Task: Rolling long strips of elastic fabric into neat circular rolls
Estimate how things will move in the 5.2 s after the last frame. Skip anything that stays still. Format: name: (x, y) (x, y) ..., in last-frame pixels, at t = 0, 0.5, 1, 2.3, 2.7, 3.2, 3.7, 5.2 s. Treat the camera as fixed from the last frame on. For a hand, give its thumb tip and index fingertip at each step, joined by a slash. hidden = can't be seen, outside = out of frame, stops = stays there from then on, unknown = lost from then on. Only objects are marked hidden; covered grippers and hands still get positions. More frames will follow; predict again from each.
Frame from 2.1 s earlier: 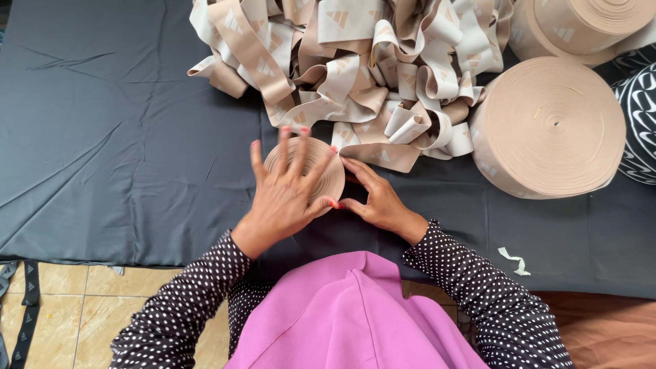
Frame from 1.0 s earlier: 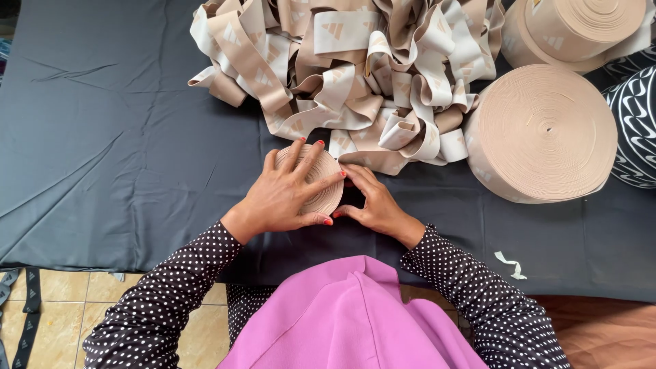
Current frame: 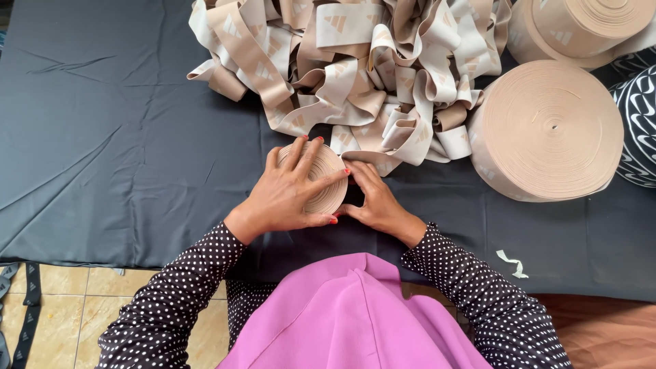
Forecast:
left hand: (335, 225)/(343, 174) (333, 223)/(346, 177) (351, 202)/(346, 157) (336, 226)/(336, 159) (329, 233)/(344, 167) (345, 216)/(344, 168) (347, 220)/(348, 172) (336, 189)/(318, 139)

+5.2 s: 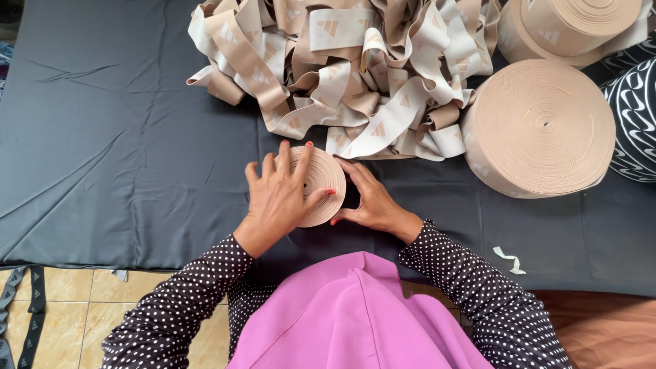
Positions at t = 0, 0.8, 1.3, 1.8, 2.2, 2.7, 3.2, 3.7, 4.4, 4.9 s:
left hand: (331, 191)/(313, 141) (333, 198)/(330, 145) (304, 157)/(301, 127) (317, 160)/(304, 127) (347, 198)/(313, 141) (346, 215)/(334, 148) (351, 211)/(316, 156) (327, 233)/(331, 166) (346, 224)/(333, 161) (338, 223)/(339, 164)
right hand: (328, 222)/(335, 161) (329, 228)/(335, 157) (329, 228)/(335, 153) (329, 230)/(339, 155) (331, 232)/(336, 157) (332, 230)/(337, 158) (332, 221)/(337, 155) (337, 222)/(338, 158) (353, 190)/(338, 156) (360, 184)/(340, 158)

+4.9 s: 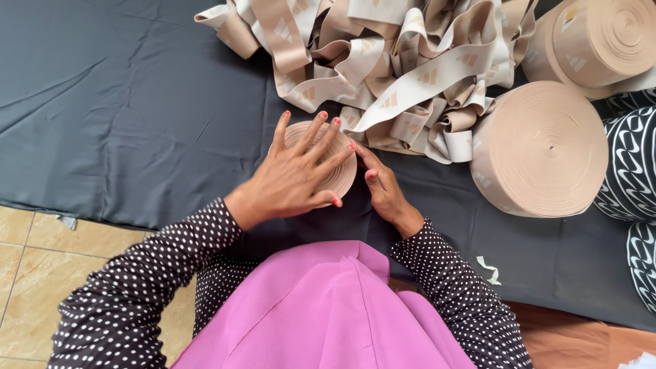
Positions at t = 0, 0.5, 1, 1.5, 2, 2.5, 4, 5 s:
left hand: (344, 210)/(356, 148) (359, 196)/(345, 134) (337, 214)/(352, 147) (349, 199)/(336, 130) (340, 203)/(348, 138) (346, 173)/(346, 134) (351, 187)/(343, 129) (346, 175)/(351, 140)

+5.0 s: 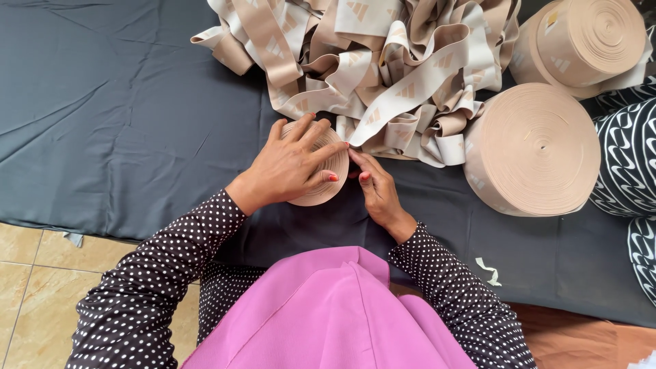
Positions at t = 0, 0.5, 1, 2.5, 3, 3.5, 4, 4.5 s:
left hand: (339, 180)/(342, 146) (346, 202)/(348, 148) (338, 188)/(333, 134) (349, 213)/(357, 158) (350, 191)/(328, 128) (340, 209)/(343, 142) (341, 210)/(353, 153) (352, 195)/(351, 149)
right hand: (365, 174)/(348, 150) (368, 177)/(349, 148) (370, 173)/(346, 145) (382, 170)/(344, 149) (382, 173)/(347, 145) (377, 174)/(346, 147) stops

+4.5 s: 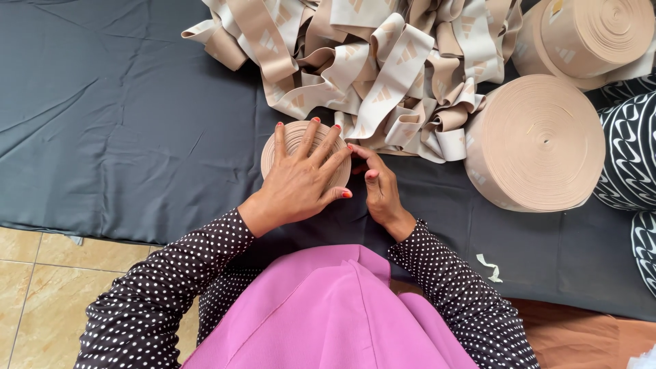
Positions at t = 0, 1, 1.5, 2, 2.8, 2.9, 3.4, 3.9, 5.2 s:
left hand: (353, 196)/(350, 149) (343, 210)/(354, 152) (353, 206)/(351, 150) (349, 202)/(342, 142) (339, 214)/(346, 156) (341, 210)/(345, 155) (331, 154)/(343, 139) (323, 145)/(332, 135) (329, 150)/(330, 127)
right hand: (374, 174)/(351, 146) (375, 174)/(347, 149) (379, 171)/(347, 149) (377, 173)/(349, 148) (369, 172)/(348, 151) (369, 172)/(348, 151) (341, 213)/(335, 163) (358, 191)/(351, 147) (346, 178)/(343, 148)

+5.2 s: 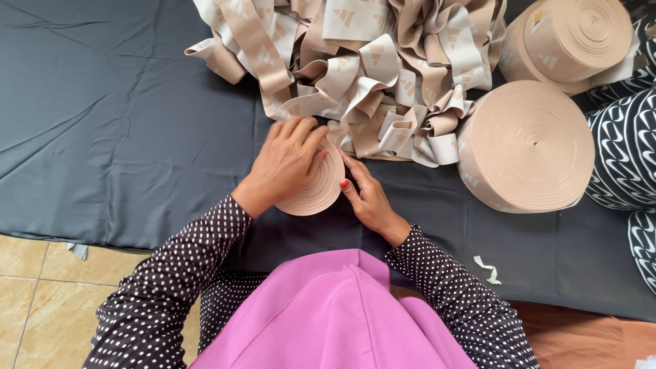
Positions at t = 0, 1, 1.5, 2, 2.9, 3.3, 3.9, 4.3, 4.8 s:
left hand: (325, 154)/(325, 131) (323, 224)/(337, 161) (329, 212)/(343, 171) (318, 225)/(350, 190) (343, 217)/(353, 187) (345, 200)/(346, 169) (325, 149)/(323, 142) (332, 178)/(309, 133) (329, 198)/(334, 144)
right hand: (342, 181)/(339, 152) (346, 176)/(340, 150) (354, 165)/(358, 139) (353, 163)/(348, 164) (353, 164)/(358, 150) (362, 160)/(367, 151) (347, 170)/(342, 154) stops

